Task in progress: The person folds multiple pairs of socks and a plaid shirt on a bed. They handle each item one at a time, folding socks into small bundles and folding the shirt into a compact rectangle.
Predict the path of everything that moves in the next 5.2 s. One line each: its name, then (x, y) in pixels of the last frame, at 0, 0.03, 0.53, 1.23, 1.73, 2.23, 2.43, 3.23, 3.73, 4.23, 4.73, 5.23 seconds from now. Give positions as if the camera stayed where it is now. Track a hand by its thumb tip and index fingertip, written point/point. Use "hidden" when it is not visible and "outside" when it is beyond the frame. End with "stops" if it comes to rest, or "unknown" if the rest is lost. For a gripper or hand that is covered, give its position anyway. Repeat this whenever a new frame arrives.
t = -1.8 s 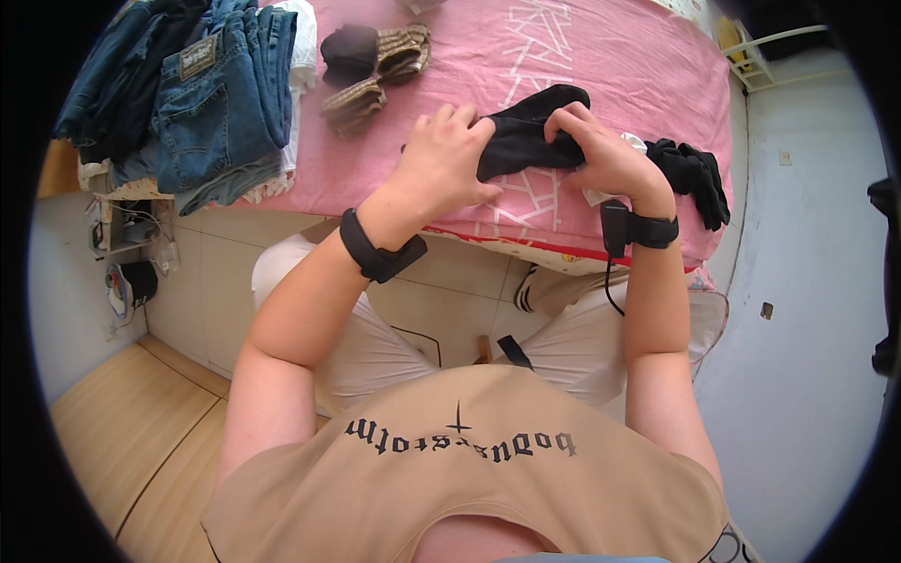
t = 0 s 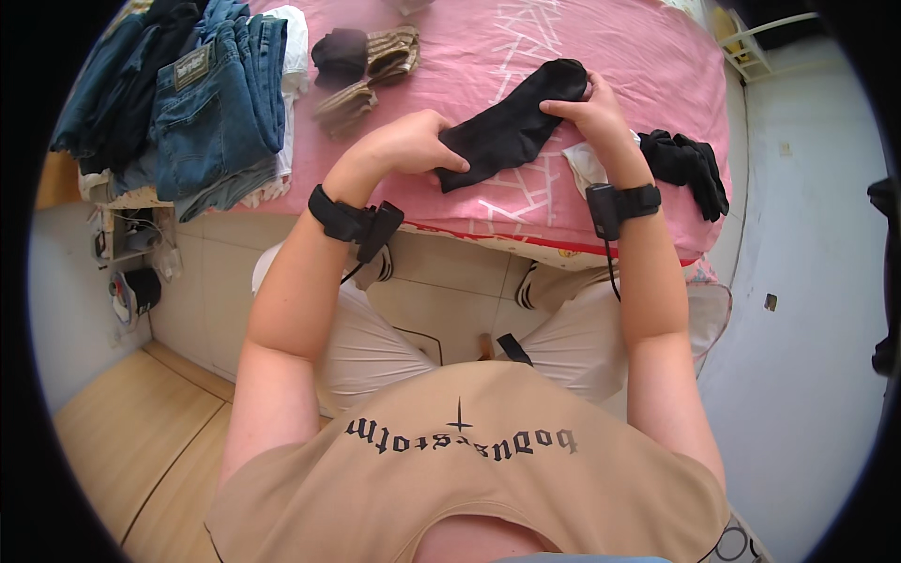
black sock: (510, 129) (510, 128) (467, 145) (511, 117) (503, 115) (497, 111) (491, 53) (453, 28) stops
white sock: (587, 166) (587, 166) (587, 166) (587, 166) (587, 166) (587, 166) (587, 166) (587, 166) (568, 161) (514, 114) (526, 130) (552, 126)
left hand: (463, 158)/(450, 158) (463, 158)/(449, 159) (458, 101)/(454, 137) (499, 129)/(503, 124) (469, 88)/(496, 103) (495, 114)/(483, 102) (481, 100)/(470, 102) (502, 148)/(482, 142) (541, 155)/(536, 136) (502, 125)/(505, 119) (452, 135)/(430, 144) (534, 113)/(522, 105)
right hand: (544, 100)/(559, 75) (545, 99)/(555, 77) (485, 181)/(470, 142) (510, 124)/(512, 101) (531, 116)/(501, 100) (509, 114)/(509, 85) (508, 56)/(510, 44) (579, 90)/(584, 73) (571, 141)/(565, 129) (525, 111)/(526, 107) (583, 137)/(598, 129) (562, 131)/(557, 144)

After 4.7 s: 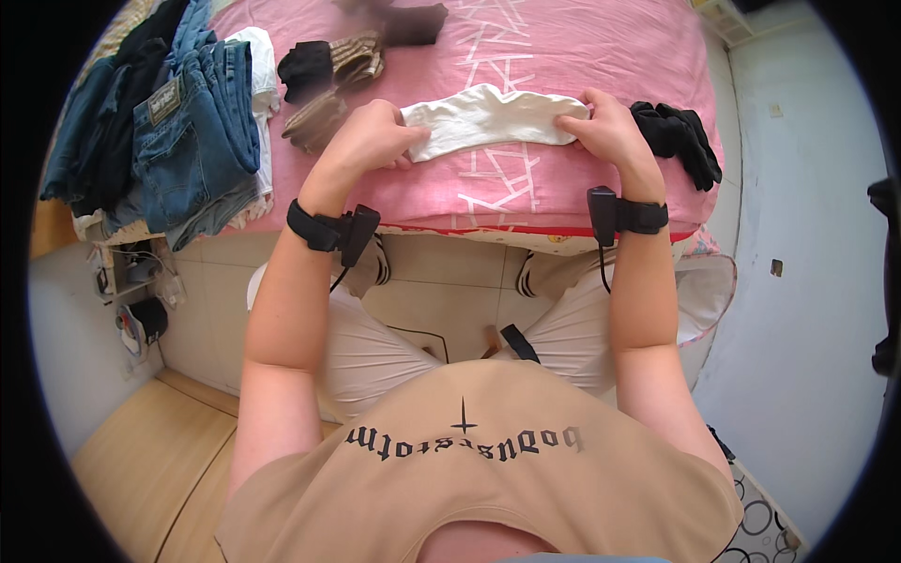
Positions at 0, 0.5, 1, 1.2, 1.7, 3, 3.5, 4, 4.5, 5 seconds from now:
white sock: (493, 118) (514, 109) (514, 115) (517, 113) (515, 119) (319, 26) stops
black sock: (659, 128) (659, 128) (659, 128) (659, 128) (659, 128) hidden (654, 128) (575, 126) (526, 113) (511, 107)
left hand: (426, 132)/(406, 144) (503, 100)/(491, 93) (496, 112)/(476, 100) (485, 127)/(471, 92) (489, 114)/(478, 94) (450, 168)/(456, 158) (472, 166)/(465, 146) (517, 146)/(510, 103) (530, 147)/(524, 79) (492, 127)/(464, 90)
right hand: (561, 118)/(577, 108) (538, 114)/(535, 128) (529, 117)/(533, 126) (535, 107)/(542, 112) (527, 134)/(529, 122) (331, 21)/outside (667, 118)/(663, 88) (600, 108)/(596, 93) (571, 118)/(549, 101) (553, 121)/(554, 89)

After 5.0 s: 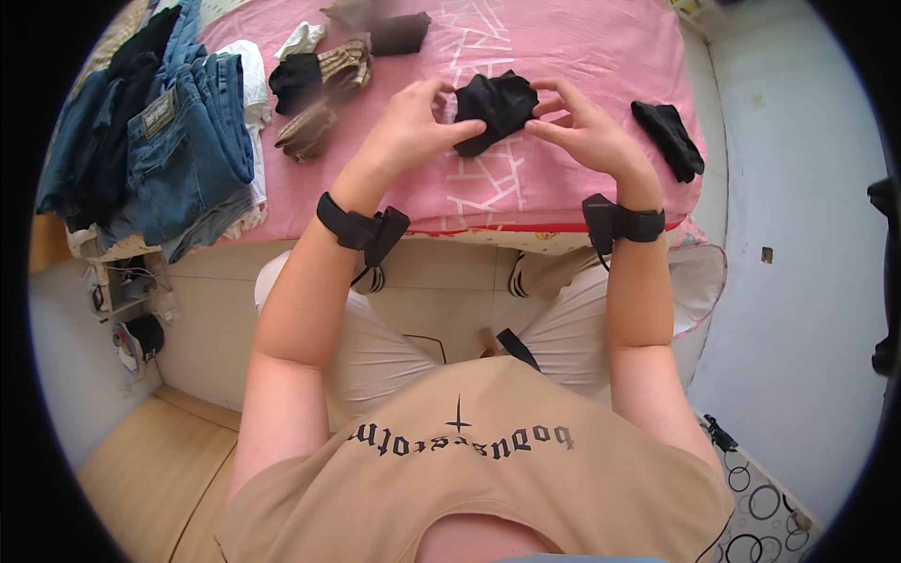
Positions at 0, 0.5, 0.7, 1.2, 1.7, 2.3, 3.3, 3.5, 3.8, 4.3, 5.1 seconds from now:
black sock: (494, 110) (503, 103) (504, 112) (522, 102) (524, 119) (506, 118) (528, 114) (529, 109) (504, 103) (484, 99) (471, 119)
left hand: (477, 130)/(449, 96) (509, 124)/(492, 84) (510, 94)/(505, 86) (416, 77)/(416, 79) (462, 86)/(448, 88) (439, 94)/(421, 62) (512, 185)/(508, 107) (503, 159)/(496, 101) (470, 72)/(469, 76) (455, 92)/(450, 61) (441, 124)/(419, 118)
right hand: (535, 122)/(535, 91) (512, 114)/(503, 104) (515, 110)/(509, 103) (581, 115)/(583, 118) (579, 120)/(586, 125) (573, 115)/(592, 106) (586, 115)/(592, 102) (583, 100)/(593, 90) (507, 93)/(527, 56) (497, 125)/(501, 91) (521, 139)/(517, 116)

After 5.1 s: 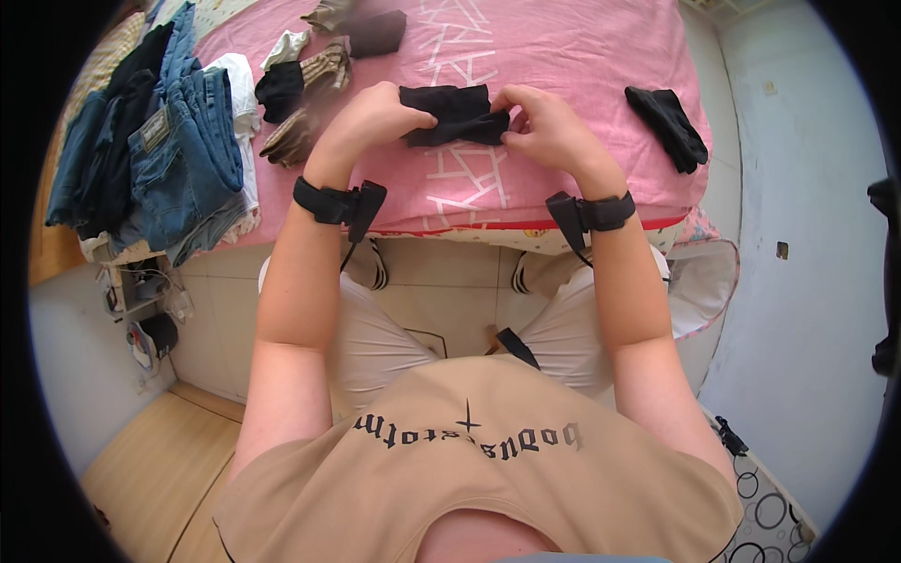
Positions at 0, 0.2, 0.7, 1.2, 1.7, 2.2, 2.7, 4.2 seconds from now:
black sock: (453, 115) (457, 115) (460, 96) (485, 88) (497, 96) (491, 105) (485, 98) (374, 28)
left hand: (426, 122)/(406, 117) (449, 101)/(429, 72) (450, 70)/(449, 70) (465, 71)/(468, 55) (487, 106)/(496, 89) (483, 115)/(484, 75) (472, 93)/(466, 76) (493, 132)/(480, 112)
right hand: (507, 133)/(502, 110) (509, 125)/(501, 106) (516, 97)/(528, 95) (521, 75)/(509, 69) (532, 64)/(536, 52) (481, 130)/(485, 86) (478, 130)/(479, 96) (667, 118)/(673, 103)

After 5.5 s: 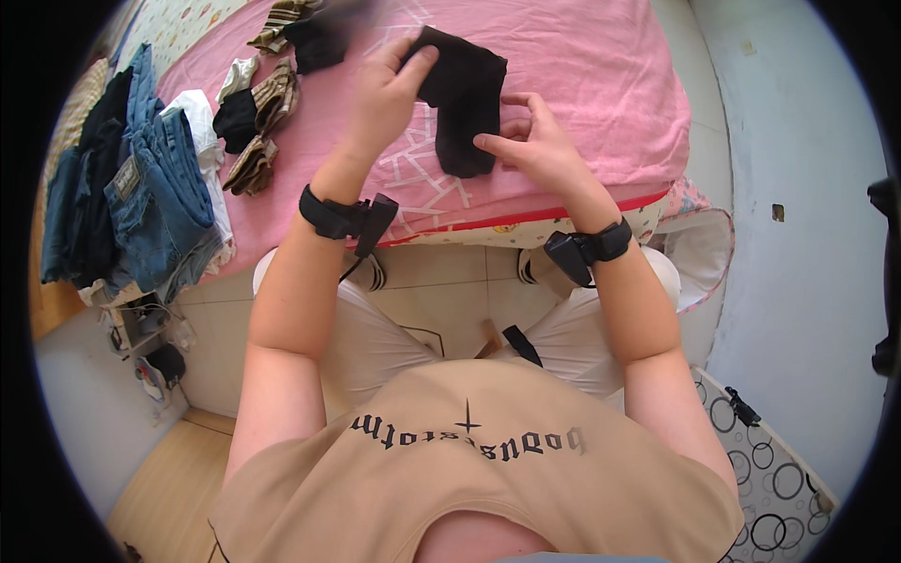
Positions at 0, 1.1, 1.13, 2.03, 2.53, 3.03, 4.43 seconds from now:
black sock: (465, 96) (498, 107) (498, 107) (473, 98) (510, 118) (507, 101) (510, 99)
left hand: (432, 52)/(440, 48) (436, 92)/(432, 88) (439, 91)/(433, 88) (418, 55)/(403, 49) (505, 127)/(491, 116) (510, 116)/(501, 93) (499, 105)/(502, 88)
right hand: (480, 139)/(502, 104) (566, 111)/(580, 114) (564, 109)/(578, 112) (517, 127)/(521, 110) (510, 122)/(503, 113) (511, 96)/(503, 102) (523, 96)/(516, 67)

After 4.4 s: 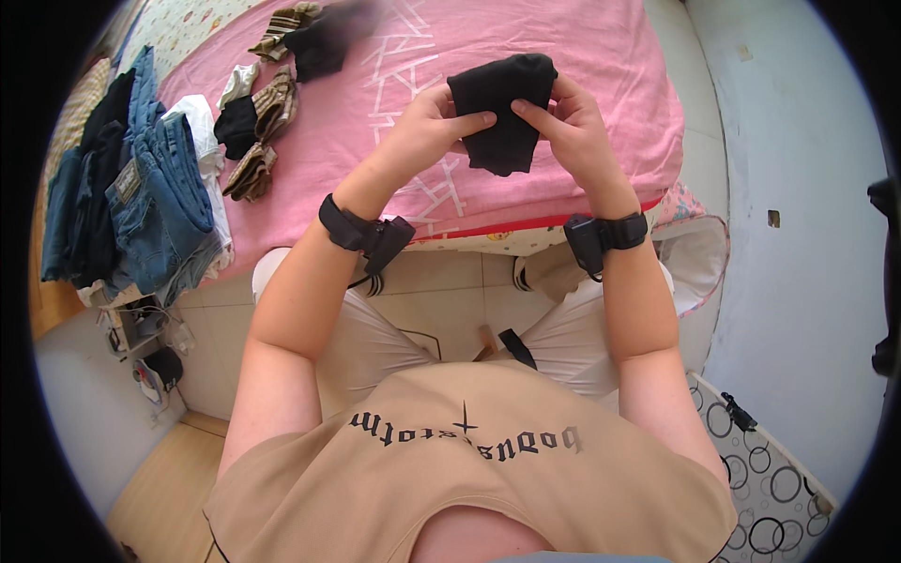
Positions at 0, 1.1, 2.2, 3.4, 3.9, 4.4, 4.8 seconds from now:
black sock: (503, 110) (649, 14) outside hidden hidden hidden hidden
orange and brown plaid shirt: hidden hidden hidden (621, 268) (621, 258) (705, 282) (784, 274)
left hand: (493, 115)/(497, 98) (471, 122)/(457, 93) (442, 200)/(456, 138) (418, 225)/(443, 109) (415, 223)/(441, 107) (430, 228)/(452, 109) (471, 227)/(475, 139)
right hand: (516, 107)/(510, 77) (682, 34)/(682, 16) outside (606, 292)/(630, 284) (612, 259)/(622, 273) (713, 287)/(717, 286) (835, 302)/(849, 262)

